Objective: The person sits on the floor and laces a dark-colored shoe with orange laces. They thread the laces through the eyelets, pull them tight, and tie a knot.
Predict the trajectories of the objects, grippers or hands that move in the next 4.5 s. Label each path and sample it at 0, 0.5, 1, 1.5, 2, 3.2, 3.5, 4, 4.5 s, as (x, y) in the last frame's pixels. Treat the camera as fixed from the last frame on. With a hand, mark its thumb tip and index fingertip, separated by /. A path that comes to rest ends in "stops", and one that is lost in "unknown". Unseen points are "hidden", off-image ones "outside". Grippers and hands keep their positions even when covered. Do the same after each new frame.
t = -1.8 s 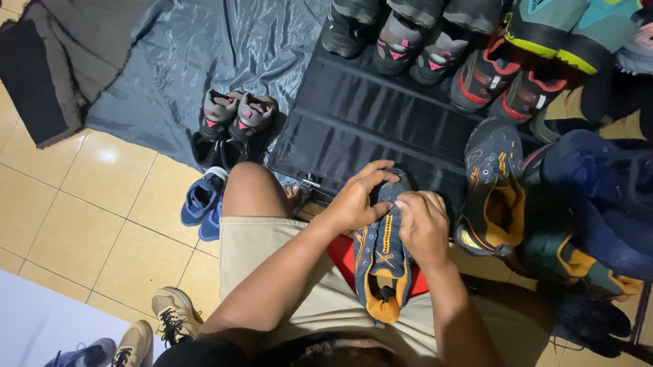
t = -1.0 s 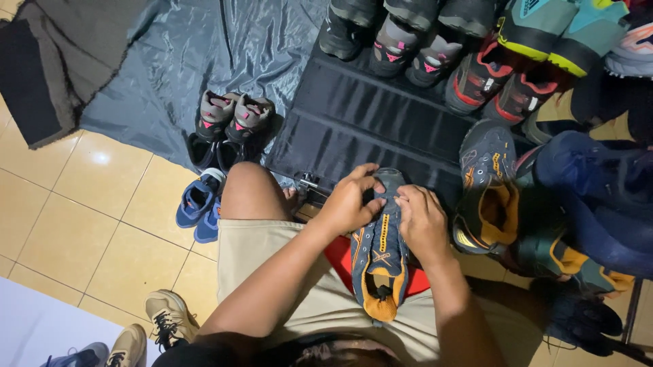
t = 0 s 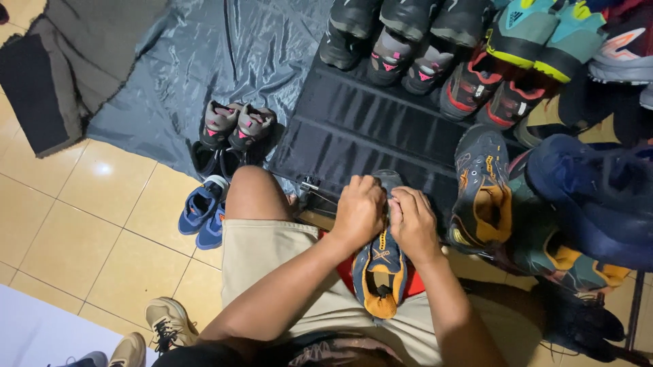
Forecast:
dark gray shoe with orange lining: (382, 250) (401, 277) (409, 343) stops
orange shoelace: (389, 201) (363, 183) (343, 179) (375, 209) (427, 214) (390, 191) (350, 204) (404, 205) (400, 235)
left hand: (387, 204)/(379, 202) (317, 147)/(317, 152) (250, 125)/(247, 125) (344, 163)/(340, 159) (371, 188)/(381, 168) (284, 142)/(276, 132) (397, 203)/(401, 181) (354, 171)/(348, 149) (407, 206)/(385, 156)
right hand: (391, 198)/(394, 193) (394, 202)/(404, 193) (399, 210)/(408, 209) (409, 225)/(417, 206) (478, 235)/(479, 221) (505, 220)/(496, 213) (406, 233)/(401, 221) (511, 226)/(499, 215) (435, 237)/(434, 217)

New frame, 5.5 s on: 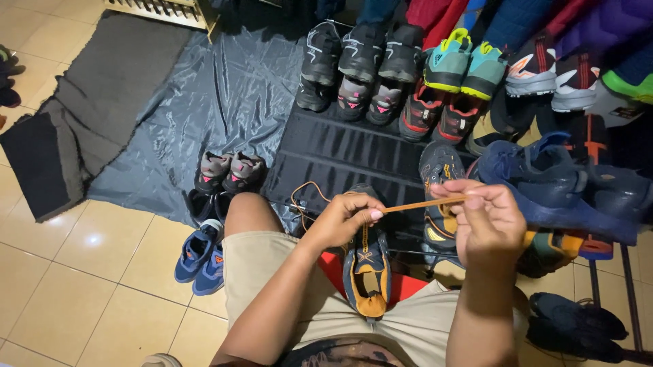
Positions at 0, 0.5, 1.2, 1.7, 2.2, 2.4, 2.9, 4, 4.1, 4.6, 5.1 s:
orange shoelace: (393, 209) (395, 216) (399, 213) (399, 214) (390, 209) (401, 214) (396, 219) (387, 223) (387, 225) (381, 257) (361, 213)
left hand: (381, 217)/(386, 215) (387, 208)/(390, 208) (395, 207)/(399, 204) (386, 216)/(392, 207) (388, 202)/(390, 204) (390, 203)/(391, 207) (384, 206)/(384, 206) (366, 209)/(364, 209) (365, 209)/(362, 210) (365, 221)/(365, 218) (367, 228)/(363, 225)
right hand: (470, 195)/(471, 194) (415, 206)/(414, 206) (381, 207)/(386, 213) (393, 205)/(391, 202) (387, 213)/(389, 194) (392, 217)/(393, 194) (392, 200)/(391, 186) (395, 216)/(393, 227) (405, 226)/(401, 236) (409, 276)/(396, 248) (368, 210)/(365, 219)

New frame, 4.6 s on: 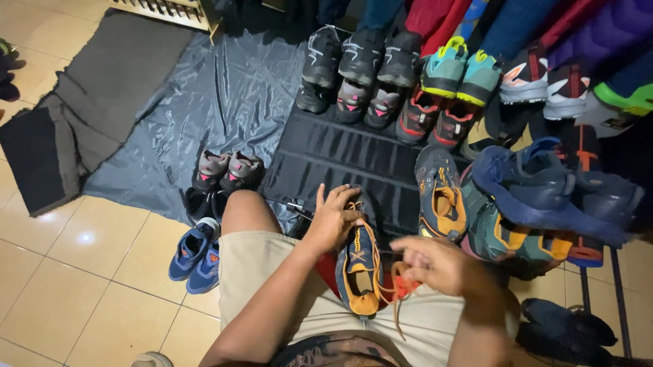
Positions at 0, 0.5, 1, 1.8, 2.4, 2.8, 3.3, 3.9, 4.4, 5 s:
orange shoelace: (379, 255) (359, 213) (360, 220) (353, 236) (374, 209) (387, 199) (353, 187) (364, 200) (375, 246) (452, 175)
left hand: (362, 220)/(363, 218) (365, 227)/(361, 224) (359, 221)/(361, 219) (352, 215)/(352, 191) (344, 198)/(350, 200) (381, 218)/(389, 176) (305, 168)/(313, 166) (312, 175)/(315, 171) (339, 197)/(352, 176) (400, 208)/(412, 191)
right hand: (405, 274)/(393, 247) (365, 210)/(363, 219) (357, 231)/(359, 237) (353, 262)/(361, 268) (412, 222)/(400, 232) (394, 200)/(386, 208) (397, 210)/(391, 216) (422, 227)/(413, 237) (419, 229)/(408, 238) (546, 217)/(528, 210)

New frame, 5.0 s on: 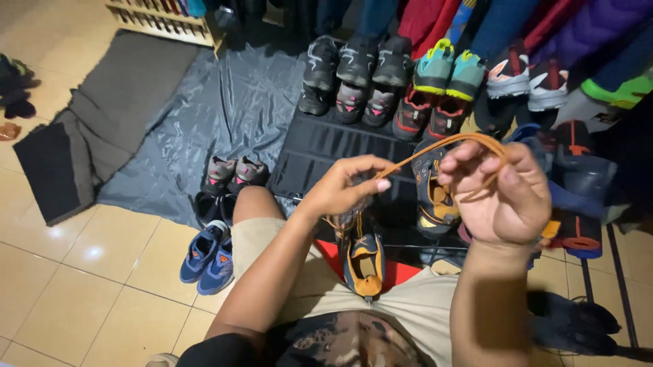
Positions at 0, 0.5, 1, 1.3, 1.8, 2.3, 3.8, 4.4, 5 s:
orange shoelace: (428, 149) (544, 137) (544, 175) (563, 195) (505, 190) (442, 170) (490, 170) (444, 190) (424, 172)
left hand: (388, 184)/(399, 170) (436, 191)/(454, 176) (480, 194)/(500, 173) (496, 205)/(517, 188) (538, 205)/(565, 200) (480, 174)/(508, 165) (446, 203)/(453, 210) (392, 231)/(397, 242) (360, 185)/(372, 181)
right hand: (502, 173)/(487, 168) (607, 259)/(578, 241) (573, 274)/(543, 256) (583, 297)/(556, 274) (433, 183)/(434, 174) (354, 192)/(357, 188) (570, 121)/(571, 121) (507, 130)/(517, 132) (486, 132)/(515, 137)

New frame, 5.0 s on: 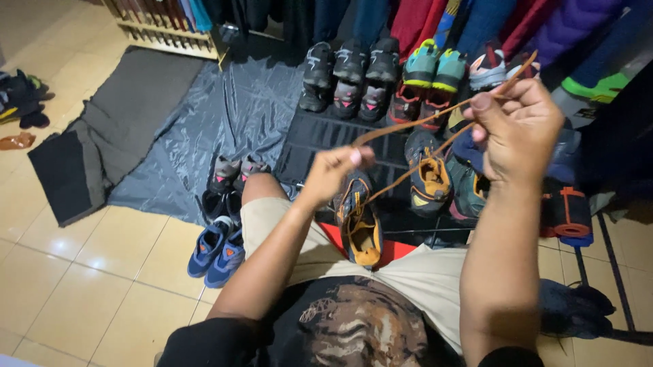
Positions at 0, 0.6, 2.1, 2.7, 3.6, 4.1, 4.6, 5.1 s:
orange shoelace: (418, 138) (369, 213) (372, 191) (345, 148) (315, 160) (313, 159) stops
left hand: (359, 156)/(371, 153) (296, 119)/(305, 125) (351, 171)/(348, 167) (282, 101)/(279, 102) (363, 169)/(361, 170) (361, 179)/(358, 179) (358, 173)/(357, 173) (359, 170)/(357, 171)
right hand: (472, 94)/(498, 96) (431, 158)/(432, 158) (386, 175)/(383, 173) (379, 179)/(377, 171) (365, 188)/(369, 184) (370, 185)/(369, 183) (362, 190)/(372, 182) (365, 187)/(369, 184)

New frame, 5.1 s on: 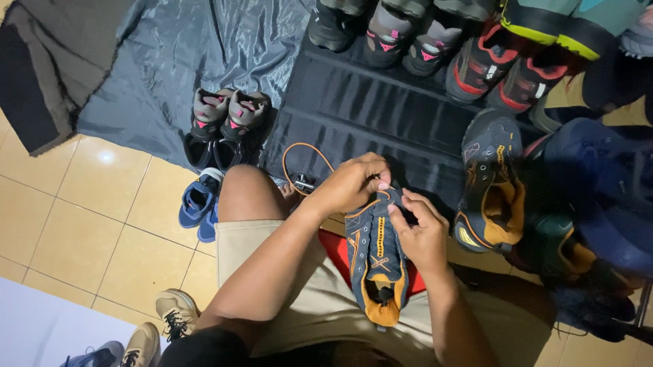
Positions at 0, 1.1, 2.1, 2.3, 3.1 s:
orange shoelace: (318, 154) (320, 154) (321, 156) (324, 160) (368, 200)
left hand: (389, 186)/(384, 185) (384, 198)/(386, 195) (393, 195)/(392, 191) (392, 191)/(394, 180) (383, 224)/(344, 188)
right hand: (392, 205)/(400, 201) (393, 210)/(401, 200) (394, 197)/(398, 188) (406, 188)/(407, 185) (391, 203)/(400, 190)

